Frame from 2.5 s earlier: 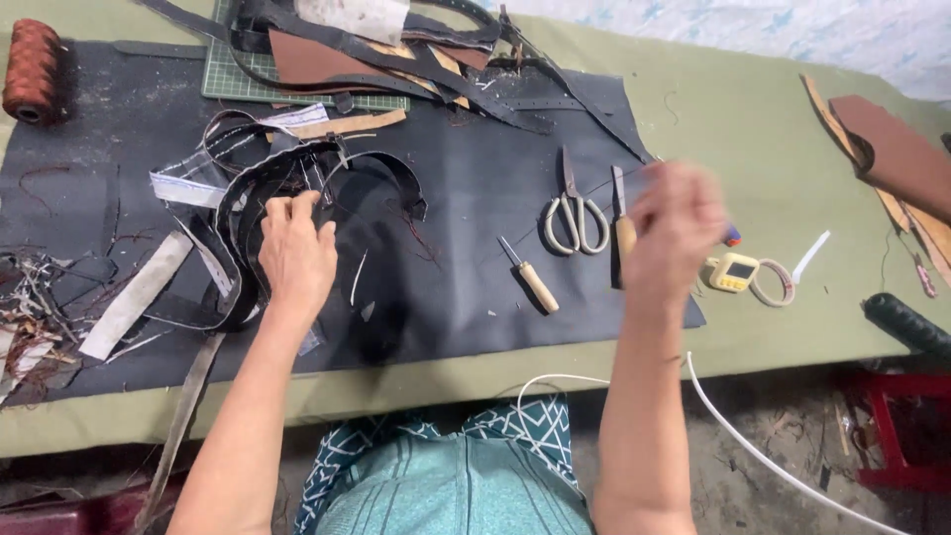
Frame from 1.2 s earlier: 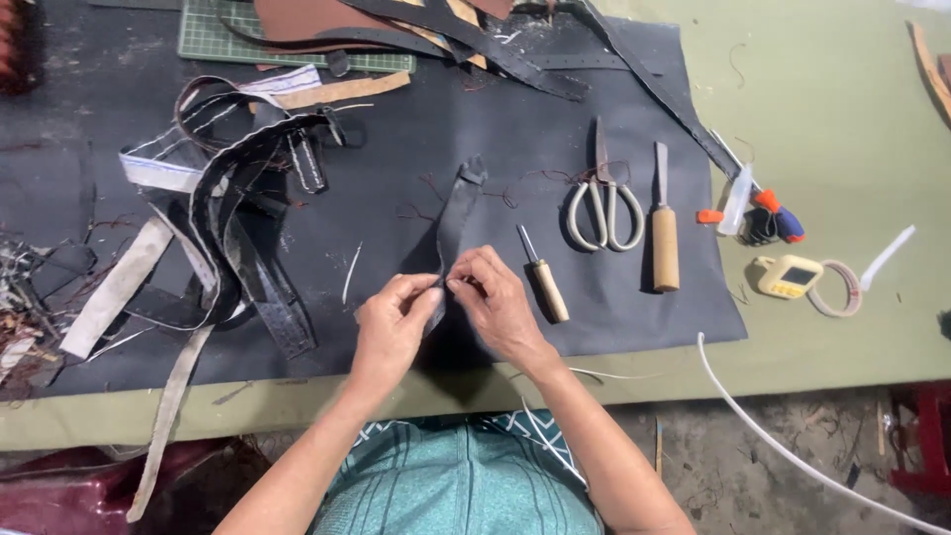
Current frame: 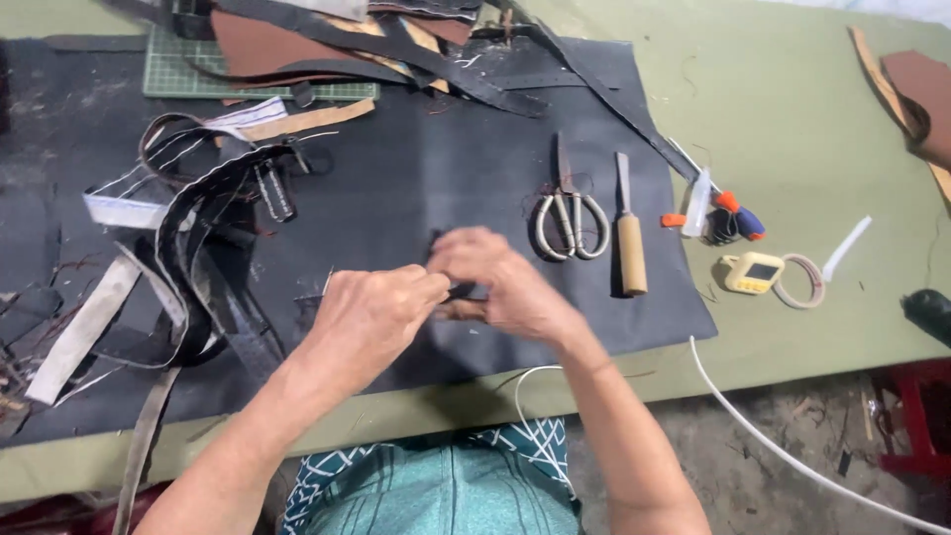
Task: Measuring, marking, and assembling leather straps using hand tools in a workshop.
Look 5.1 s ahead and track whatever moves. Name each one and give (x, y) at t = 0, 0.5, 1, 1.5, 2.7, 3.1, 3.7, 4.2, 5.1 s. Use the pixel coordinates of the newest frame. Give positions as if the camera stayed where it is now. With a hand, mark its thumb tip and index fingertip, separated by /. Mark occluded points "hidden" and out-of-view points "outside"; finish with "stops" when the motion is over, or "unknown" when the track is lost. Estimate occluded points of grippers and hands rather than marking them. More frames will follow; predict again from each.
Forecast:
short black leather strap: (458, 288) (438, 280) (440, 275) (433, 255) (410, 269) (400, 277) (420, 287) (442, 298) (442, 298)
stitched black strap with ring buckle: (172, 230) (172, 230) (172, 230) (172, 230) (172, 230) (193, 208) (333, 246) (499, 283) (502, 247)
left hand: (428, 295)/(435, 297) (379, 278)/(378, 273) (382, 255)/(376, 253) (337, 237)/(333, 230) (393, 264)/(388, 266) (218, 206)/(193, 189) (365, 217)/(376, 215) (409, 327)/(416, 322) (326, 290)/(341, 257)
right hand: (435, 315)/(429, 273) (493, 283)/(501, 283) (495, 283)/(501, 282) (511, 303)/(512, 288) (513, 300)/(515, 294) (503, 291)/(508, 283) (437, 209)/(383, 209) (643, 229)/(627, 226) (719, 208)/(700, 198)

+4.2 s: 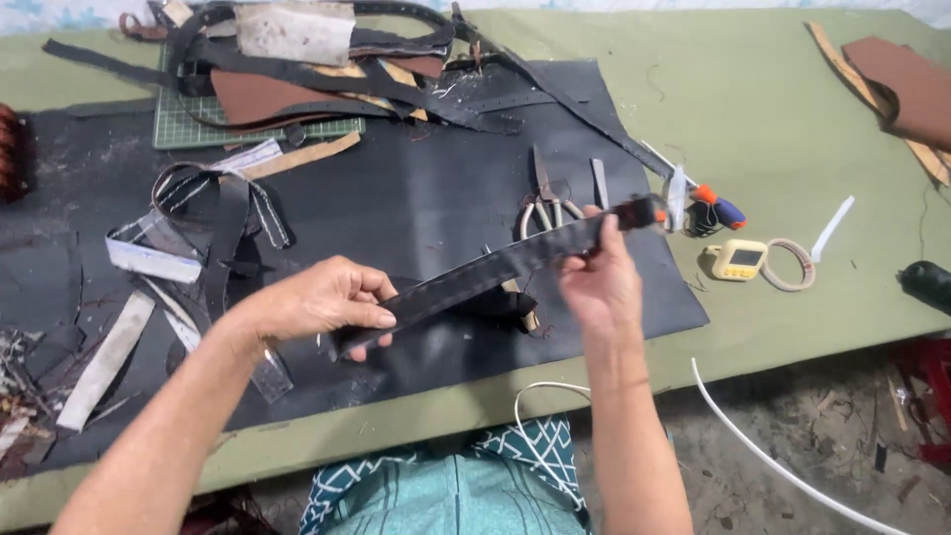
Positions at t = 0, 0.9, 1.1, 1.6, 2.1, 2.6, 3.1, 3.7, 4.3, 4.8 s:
stitched black strap with ring buckle: (475, 278) (480, 247) (474, 253) (475, 261) (446, 262) (411, 244) (378, 282) (428, 380) (416, 366) (423, 361)
left hand: (393, 325)/(401, 321) (314, 295)/(328, 266) (311, 301)/(331, 261) (309, 297)/(321, 266) (296, 268)/(299, 258) (194, 272)/(182, 264) (135, 286)/(125, 285) (400, 302)/(407, 295) (407, 332)/(414, 314) (415, 334)/(428, 316)
right hand: (612, 217)/(598, 217) (692, 196)/(674, 189) (684, 196)/(667, 189) (656, 197)/(647, 190) (626, 195)/(630, 187) (600, 198)/(589, 190) (586, 239)/(571, 231) (492, 301)/(488, 308) (459, 314)/(455, 314) (449, 324)/(444, 326)

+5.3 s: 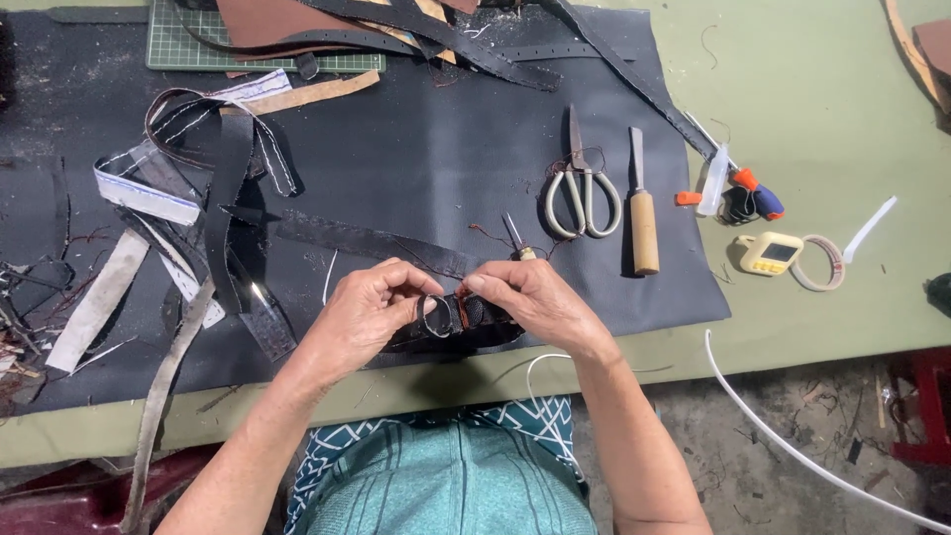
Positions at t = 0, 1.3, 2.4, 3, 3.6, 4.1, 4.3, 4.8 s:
stitched black strap with ring buckle: (443, 340) (433, 359) (469, 422) (447, 407) (459, 344) (445, 350) (426, 370) (426, 366)
left hand: (435, 304)/(441, 297) (426, 304)/(426, 261) (486, 308)/(467, 275) (479, 327)/(474, 310) (467, 320)/(473, 284) (472, 305)/(472, 284) (447, 293)/(448, 277) (459, 278)/(460, 259)
right hand: (469, 282)/(460, 302) (470, 265)/(474, 293) (471, 297)/(470, 303) (499, 273)/(470, 297) (491, 291)/(506, 280) (521, 260)/(485, 249) (513, 278)/(520, 294) (458, 291)/(460, 256)

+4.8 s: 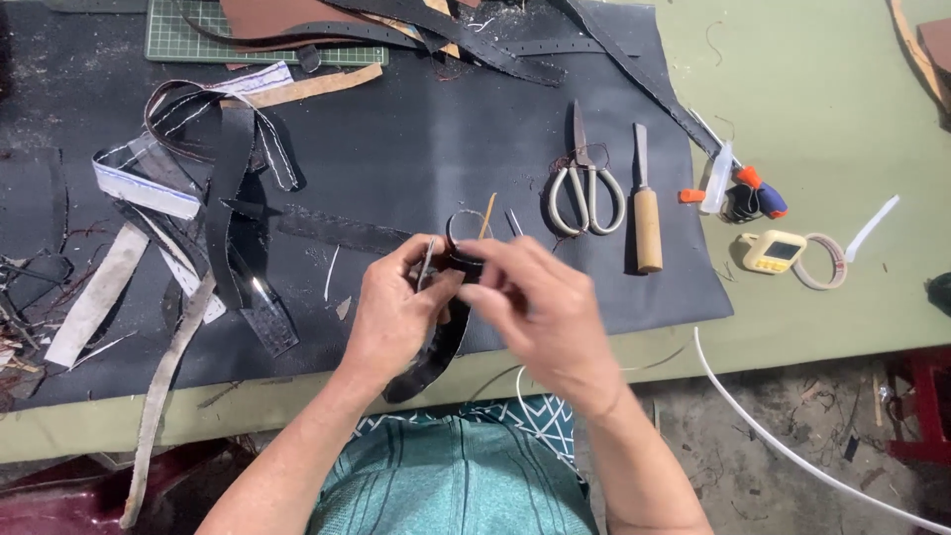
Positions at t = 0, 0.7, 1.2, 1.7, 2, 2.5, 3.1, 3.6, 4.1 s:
stitched black strap with ring buckle: (431, 364) (478, 272) (434, 235) (482, 246) (461, 220) (450, 368) (459, 383) (459, 400) (474, 407)
left hand: (463, 275)/(464, 257) (357, 209)/(344, 181) (219, 185)/(208, 198) (328, 196)/(321, 177) (211, 174)/(225, 159) (427, 291)/(442, 233) (466, 348)/(469, 273) (484, 350)/(486, 282) (482, 343)/(480, 278)
right hand: (463, 289)/(465, 253) (638, 199)/(625, 192) (697, 209)/(690, 201) (669, 206)/(683, 185) (720, 204)/(726, 180) (540, 241)/(524, 246) (503, 282)/(496, 280) (489, 295)/(480, 285) (495, 287)/(482, 274)

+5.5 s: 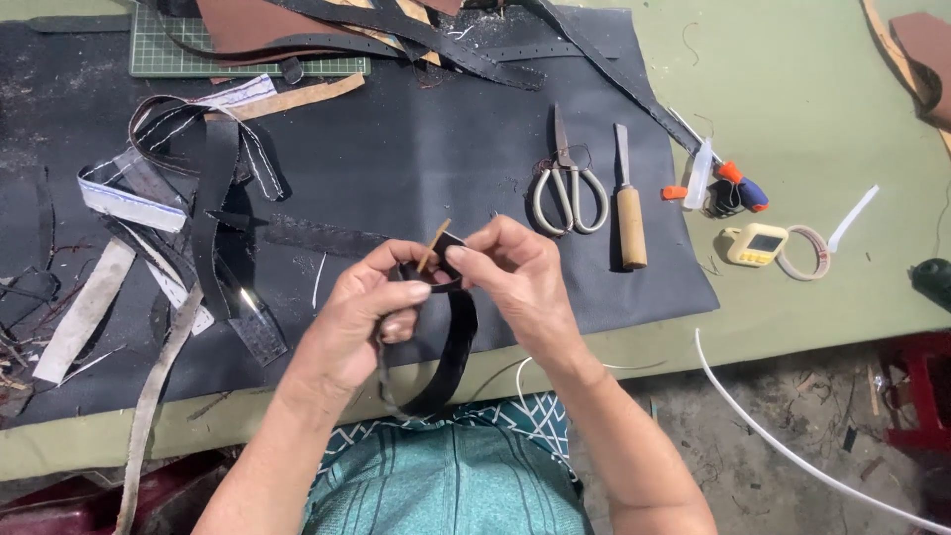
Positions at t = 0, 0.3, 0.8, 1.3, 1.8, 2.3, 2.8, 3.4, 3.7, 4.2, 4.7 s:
stitched black strap with ring buckle: (438, 386) (410, 356) (440, 334) (421, 314) (418, 313) (414, 308) (422, 299) (409, 300) (404, 307) stops
left hand: (430, 288)/(431, 257) (393, 259)/(398, 274) (417, 270)/(410, 286) (418, 261)/(429, 269) (426, 256)/(427, 257) (415, 228)/(417, 219) (427, 218)/(429, 209) (417, 225)/(418, 218) (413, 236)/(415, 226) (417, 233)/(417, 230) (422, 234)/(420, 225)
right hand: (443, 254)/(456, 260) (419, 226)/(434, 250) (436, 187)/(445, 213) (457, 176)/(464, 194) (442, 199)/(449, 215) (575, 211)/(575, 197) (610, 224)/(624, 200) (572, 197)/(583, 165) (581, 168)/(585, 169) (505, 70)/(505, 53) (568, 210)/(584, 177)

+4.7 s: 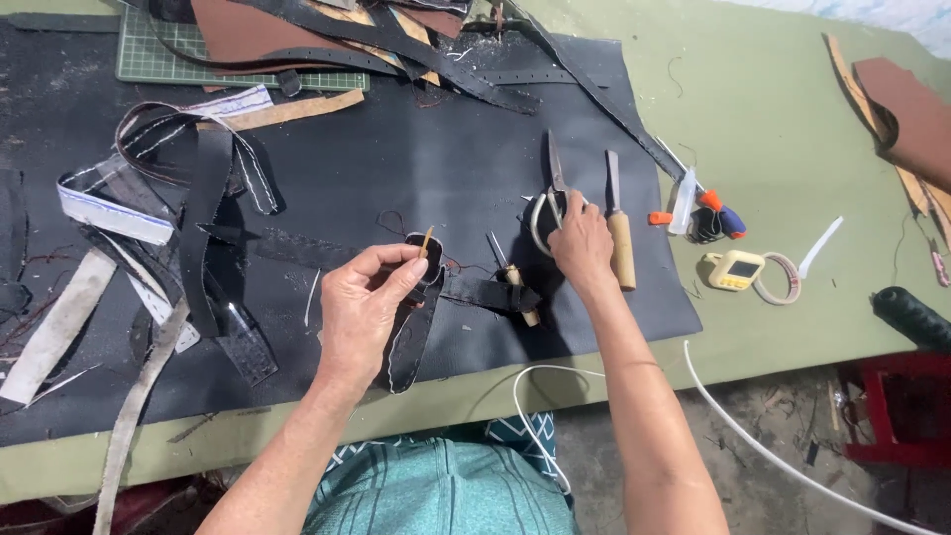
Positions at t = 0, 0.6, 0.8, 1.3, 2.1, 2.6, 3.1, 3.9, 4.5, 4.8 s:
stitched black strap with ring buckle: (410, 339) (411, 344) (414, 349) (423, 342) (420, 348) (421, 347) (421, 350) (425, 353) (415, 344) (412, 337)
metal scissors: (557, 201) (574, 193) (544, 270) (551, 336) (538, 342) (526, 331) (526, 329) (519, 337) (560, 236) (567, 213)
left hand: (426, 262)/(423, 253) (439, 271)/(439, 259) (441, 274)/(441, 265) (471, 291)/(472, 289) (473, 311)/(478, 296) (471, 308)/(477, 289) (462, 315)/(468, 296) (472, 323)/(475, 303) (447, 282)/(466, 270) (429, 275)/(452, 252)
right hand: (558, 234)/(575, 202) (559, 224)/(552, 188) (523, 301)/(523, 263) (537, 383)/(528, 318) (519, 386)/(508, 323) (512, 374)/(518, 321) (506, 370)/(519, 314) (491, 391)/(505, 317) (545, 262)/(566, 240) (564, 229)/(586, 201)

